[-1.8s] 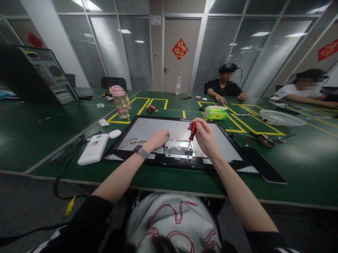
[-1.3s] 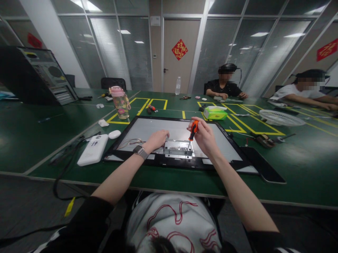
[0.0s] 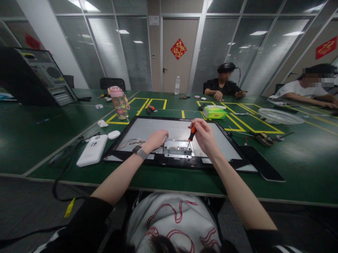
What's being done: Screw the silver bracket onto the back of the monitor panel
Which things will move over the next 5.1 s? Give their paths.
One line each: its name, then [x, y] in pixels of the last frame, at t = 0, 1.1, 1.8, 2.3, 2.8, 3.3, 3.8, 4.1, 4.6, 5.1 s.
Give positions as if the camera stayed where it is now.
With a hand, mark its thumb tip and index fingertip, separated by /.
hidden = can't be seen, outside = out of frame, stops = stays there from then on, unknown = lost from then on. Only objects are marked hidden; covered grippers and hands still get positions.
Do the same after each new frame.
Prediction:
right hand: [195, 122]/[192, 123] [192, 126]/[189, 123] [194, 125]/[190, 118] [197, 121]/[193, 120] [194, 124]/[190, 121] [193, 124]/[188, 119] [191, 128]/[188, 118] [193, 126]/[189, 120] [196, 124]/[189, 119] [196, 124]/[189, 119]

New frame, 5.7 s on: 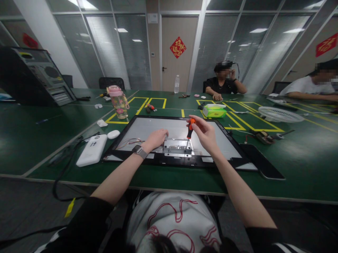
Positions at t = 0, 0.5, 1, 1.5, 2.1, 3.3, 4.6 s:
orange and black screwdriver: [190, 133] [189, 133] [190, 133] [190, 132] [192, 133] [181, 137] [181, 137]
right hand: [193, 124]/[189, 117] [192, 125]/[188, 117] [192, 126]/[188, 117] [194, 125]/[188, 116] [197, 121]/[191, 119] [185, 131]/[185, 125] [184, 133]/[184, 125]

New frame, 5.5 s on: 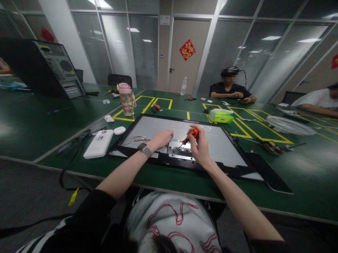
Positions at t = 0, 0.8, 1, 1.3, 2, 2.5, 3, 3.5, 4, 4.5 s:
right hand: [190, 135]/[190, 127] [197, 128]/[191, 126] [194, 130]/[191, 129] [197, 127]/[191, 124] [196, 130]/[191, 127] stops

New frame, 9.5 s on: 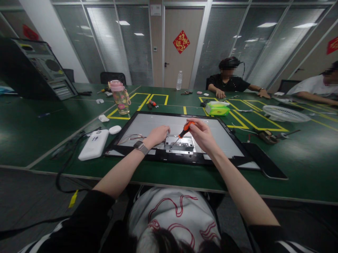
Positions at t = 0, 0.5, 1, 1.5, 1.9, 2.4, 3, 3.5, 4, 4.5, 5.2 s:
orange and black screwdriver: [182, 133] [180, 132] [192, 129] [195, 128] stops
left hand: [166, 132]/[169, 133] [166, 132]/[169, 133] [173, 137]/[172, 137] [170, 148]/[171, 150] [171, 140]/[173, 141] [172, 139]/[174, 139] [173, 142]/[175, 143] [174, 145]/[175, 149] [174, 146]/[176, 148] [173, 146]/[173, 148] [170, 148]/[171, 151]
right hand: [190, 125]/[187, 120] [188, 124]/[186, 117] [203, 117]/[201, 116] [207, 115]/[205, 116] stops

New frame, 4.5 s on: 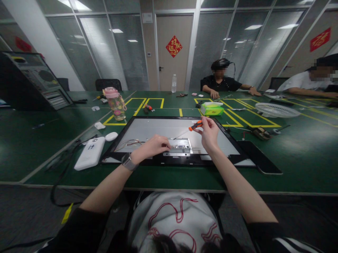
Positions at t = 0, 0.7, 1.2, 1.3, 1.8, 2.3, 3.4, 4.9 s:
left hand: [170, 149]/[170, 151] [167, 151]/[168, 154] [166, 151]/[166, 155] [167, 151]/[166, 155] [166, 151]/[166, 155] [165, 150]/[167, 154] [166, 140]/[167, 141] [163, 135]/[165, 134]
right hand: [203, 116]/[201, 119] [203, 116]/[201, 118] [203, 116]/[201, 119] [203, 116]/[201, 119] [202, 115]/[201, 120] [200, 116]/[199, 119] [193, 120]/[195, 116] [196, 117]/[191, 117]

